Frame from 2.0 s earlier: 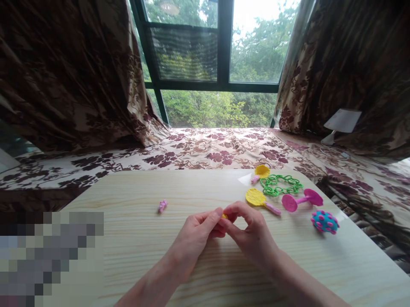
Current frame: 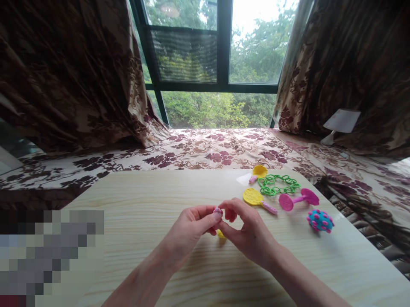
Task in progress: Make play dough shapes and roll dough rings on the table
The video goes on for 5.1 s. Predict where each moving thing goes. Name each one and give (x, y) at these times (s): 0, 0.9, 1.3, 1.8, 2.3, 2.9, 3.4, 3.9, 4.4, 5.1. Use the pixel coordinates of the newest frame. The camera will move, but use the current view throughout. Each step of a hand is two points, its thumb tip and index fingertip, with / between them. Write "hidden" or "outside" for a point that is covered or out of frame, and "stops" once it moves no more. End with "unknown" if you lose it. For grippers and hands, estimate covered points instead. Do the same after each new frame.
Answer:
left hand: (222, 214)/(231, 214) (197, 245)/(208, 243) (193, 258)/(203, 246) (193, 257)/(202, 246) (193, 254)/(202, 240) (193, 254)/(202, 240) (182, 235)/(187, 219) (184, 222)/(183, 202) unknown
right hand: (222, 223)/(220, 212) (258, 275)/(251, 280) (248, 255)/(245, 263) (238, 239)/(230, 230) (240, 258)/(235, 227) (251, 275)/(240, 241) (217, 236)/(217, 220) (204, 236)/(211, 208) (220, 245)/(223, 218) (200, 284)/(203, 242)

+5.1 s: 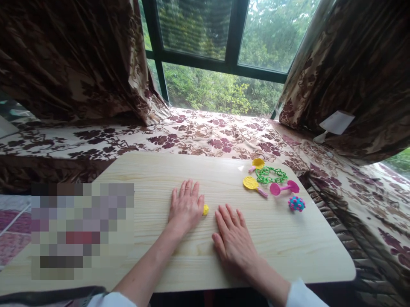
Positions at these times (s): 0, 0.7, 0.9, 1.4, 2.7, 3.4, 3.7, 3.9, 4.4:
pink play dough ball: hidden hidden hidden hidden hidden (263, 228) (263, 228) (246, 239) (234, 230)
right hand: (217, 233)/(217, 211) (233, 225)/(233, 207) (224, 235)/(223, 214) (216, 232)/(217, 211) (231, 236)/(231, 214) (257, 205)/(250, 204) (269, 213)/(264, 210) (252, 242)/(244, 230) (237, 231)/(235, 239)

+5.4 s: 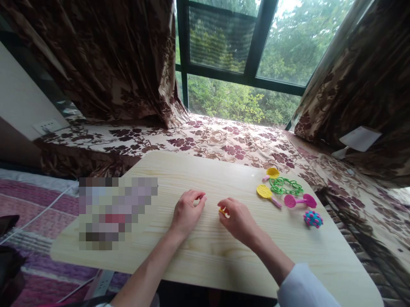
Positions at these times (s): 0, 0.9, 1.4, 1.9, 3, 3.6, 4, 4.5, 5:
yellow play dough ball: (222, 210) hidden hidden hidden hidden hidden hidden (251, 237) hidden
left hand: (205, 198)/(207, 197) (216, 194)/(214, 183) stops
right hand: (224, 215)/(219, 210) (231, 223)/(231, 206) (233, 235)/(231, 215) (233, 241)/(233, 219) (238, 242)/(238, 220) (231, 240)/(233, 218) (242, 235)/(241, 216) (252, 227)/(249, 211) (241, 234)/(238, 214)

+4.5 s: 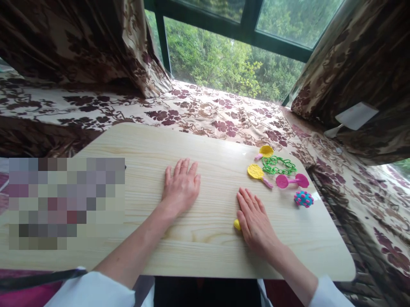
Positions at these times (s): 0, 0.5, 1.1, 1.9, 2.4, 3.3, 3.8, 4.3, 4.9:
right hand: (239, 211)/(237, 193) (226, 219)/(224, 198) (230, 226)/(227, 204) (225, 201)/(224, 185) (215, 174)/(215, 160) (206, 207)/(209, 186) (208, 207)/(211, 187) (210, 217)/(212, 195) (207, 204)/(211, 184)

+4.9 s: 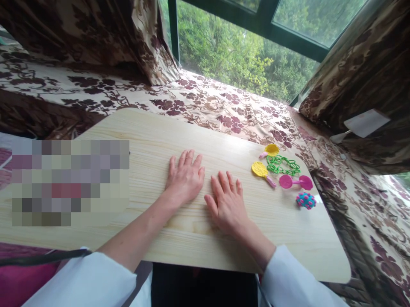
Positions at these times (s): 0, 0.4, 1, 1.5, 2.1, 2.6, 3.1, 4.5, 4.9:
right hand: (209, 197)/(215, 178) (217, 224)/(219, 200) (212, 215)/(214, 193) (252, 185)/(249, 169) (210, 194)/(215, 173) (213, 201)/(218, 178) (207, 206)/(211, 182) (264, 185)/(256, 176) (246, 208)/(241, 200)

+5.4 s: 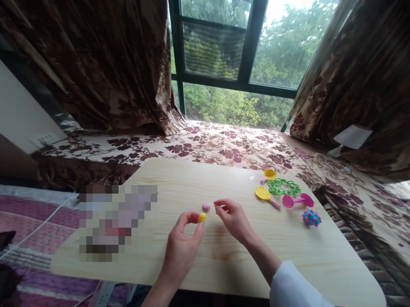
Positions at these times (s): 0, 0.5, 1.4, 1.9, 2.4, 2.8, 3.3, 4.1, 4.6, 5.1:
yellow play dough ball: (202, 217) (201, 209) (206, 213) (206, 213) (206, 213) (206, 213) hidden hidden hidden hidden
pink play dough ball: (206, 207) (238, 218) (233, 230) (236, 230) (242, 232) hidden hidden hidden hidden (248, 228)
left hand: (204, 222)/(201, 217) (202, 215)/(205, 206) (235, 235)/(236, 230) (235, 236)/(240, 231) (240, 229)/(244, 229) (243, 233)/(243, 237) (212, 199)/(211, 189) stops
right hand: (215, 207)/(211, 206) (241, 213)/(237, 216) (239, 228)/(239, 231) (239, 229)/(238, 227) (249, 233)/(246, 235) (247, 196)/(240, 188) (217, 224)/(218, 205) (234, 217)/(233, 202) (237, 220)/(236, 205) (245, 204)/(241, 194)

